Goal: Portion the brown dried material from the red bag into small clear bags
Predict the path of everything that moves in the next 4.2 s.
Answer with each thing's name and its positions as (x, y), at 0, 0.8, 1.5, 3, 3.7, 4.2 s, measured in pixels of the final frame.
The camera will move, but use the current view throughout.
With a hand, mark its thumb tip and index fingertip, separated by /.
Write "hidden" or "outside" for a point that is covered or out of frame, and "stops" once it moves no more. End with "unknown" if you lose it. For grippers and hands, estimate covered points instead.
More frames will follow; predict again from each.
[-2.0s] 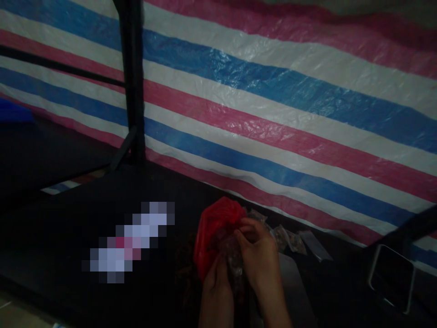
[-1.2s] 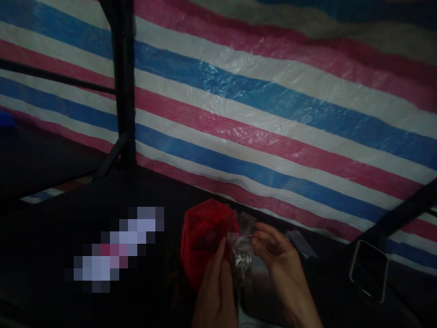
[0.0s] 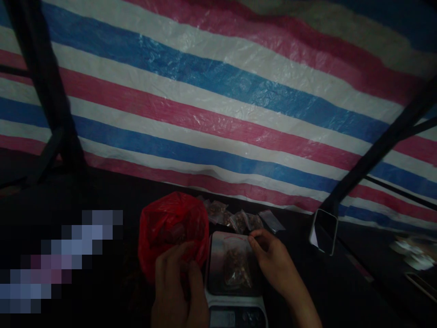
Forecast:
small clear zip bag: (236, 267) (237, 268) (237, 266) (140, 255) stops
small clear scoop cup: (178, 233) (178, 233) (178, 233) (191, 229) (175, 232) hidden
left hand: (190, 259)/(189, 246) (190, 261)/(194, 251) (191, 262)/(194, 251) (137, 261)/(139, 243) stops
right hand: (248, 236)/(245, 238) (244, 235)/(242, 233) (242, 236)/(239, 238) (183, 235)/(181, 222) (170, 236)/(175, 224) (163, 238)/(147, 227)

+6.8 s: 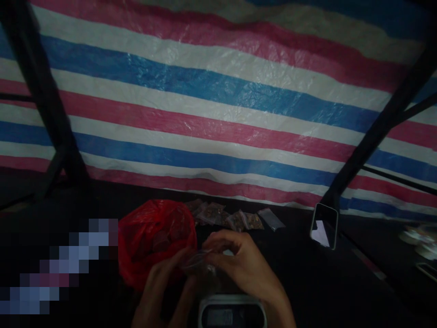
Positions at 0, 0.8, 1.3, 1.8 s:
small clear zip bag: (203, 272) (160, 267) (148, 268) (155, 263)
left hand: (186, 270)/(185, 253) (151, 253)/(158, 252) (137, 254)/(147, 254) (147, 251)/(156, 251)
right hand: (206, 257)/(203, 247) (166, 247)/(163, 232) (151, 248)/(159, 227) (154, 248)/(161, 225)

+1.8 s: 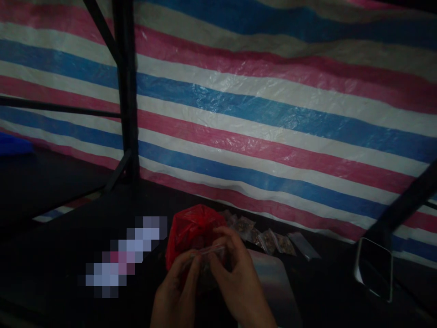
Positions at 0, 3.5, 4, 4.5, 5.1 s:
red plastic bag: (195, 235) (195, 246) (195, 258) (197, 257) (186, 268)
small clear zip bag: (304, 246) (185, 219) (175, 237) (176, 279) (131, 271)
left hand: (203, 255)/(202, 256) (193, 220)/(187, 215) (180, 227)/(179, 219) (183, 277)/(171, 272) (165, 277)/(152, 265)
right hand: (208, 253)/(211, 232) (199, 248)/(195, 238) (211, 255)/(204, 255) (208, 271)/(200, 267) (210, 269)/(191, 252)

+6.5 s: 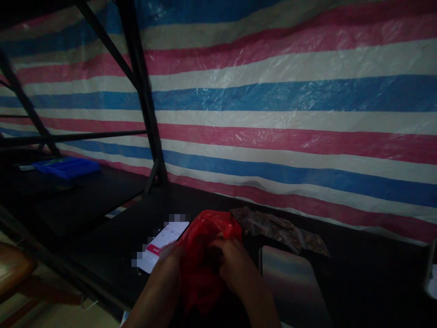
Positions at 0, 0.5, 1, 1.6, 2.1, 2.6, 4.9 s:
red plastic bag: (206, 257) (218, 244) (201, 225) stops
small clear zip bag: (182, 241) (191, 237) (179, 239) (200, 251) (205, 259) (198, 249) hidden
small clear scoop cup: hidden (227, 246) (228, 240) (225, 231) (215, 249) (216, 248) (210, 242)
left hand: (193, 246)/(193, 243) (208, 235)/(200, 232) (195, 240)/(186, 221) (219, 243)/(218, 247) (221, 254)/(222, 252) (206, 252)/(211, 241) unknown
right hand: (225, 265)/(204, 249) (228, 257)/(215, 240) (226, 251)/(221, 232) (222, 244)/(221, 223) (223, 267)/(207, 240) (224, 264)/(209, 243) (220, 253)/(194, 235)

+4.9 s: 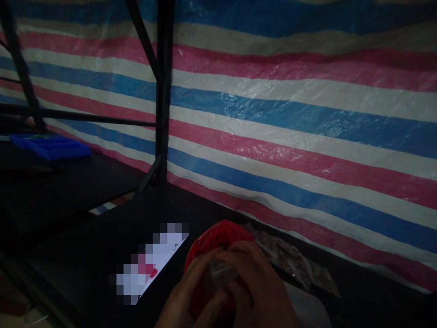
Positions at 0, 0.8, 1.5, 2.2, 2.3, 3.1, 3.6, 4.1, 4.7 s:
red plastic bag: (218, 250) (218, 250) (218, 250) (216, 271) (215, 273) (214, 282) (213, 277) (214, 274) (218, 280)
small clear zip bag: hidden (205, 279) (187, 268) (176, 270) (174, 271) (172, 277) (167, 272) (165, 269) (177, 269)
small clear scoop cup: (223, 272) (220, 268) (240, 259) (236, 275) (235, 278) (227, 273) hidden hidden hidden
right hand: (235, 288)/(206, 260) (220, 290)/(208, 256) (236, 276)/(226, 249) (243, 286)/(228, 263) (245, 295)/(227, 267) (234, 289)/(217, 265) (236, 293)/(217, 266) (235, 295)/(217, 267) (245, 299)/(226, 275)

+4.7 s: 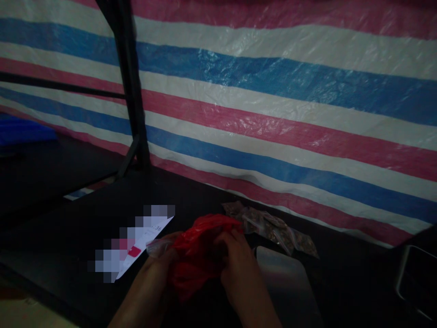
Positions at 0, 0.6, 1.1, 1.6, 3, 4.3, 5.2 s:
red plastic bag: (201, 253) (199, 249) (165, 251) (165, 251) (165, 251) (193, 254) (178, 250)
small clear zip bag: (158, 247) (164, 246) (134, 243) hidden (182, 270) (198, 264) (181, 261)
small clear scoop cup: hidden (218, 245) (219, 246) (220, 240) (205, 243) (234, 244) hidden
left hand: (186, 246)/(186, 233) (195, 254)/(179, 225) (155, 240)/(143, 222) unknown
right hand: (230, 267)/(212, 248) (226, 257)/(214, 240) (226, 258)/(215, 242) (226, 254)/(214, 232) (212, 249)/(197, 237) (244, 256)/(225, 241) (216, 250)/(194, 237)

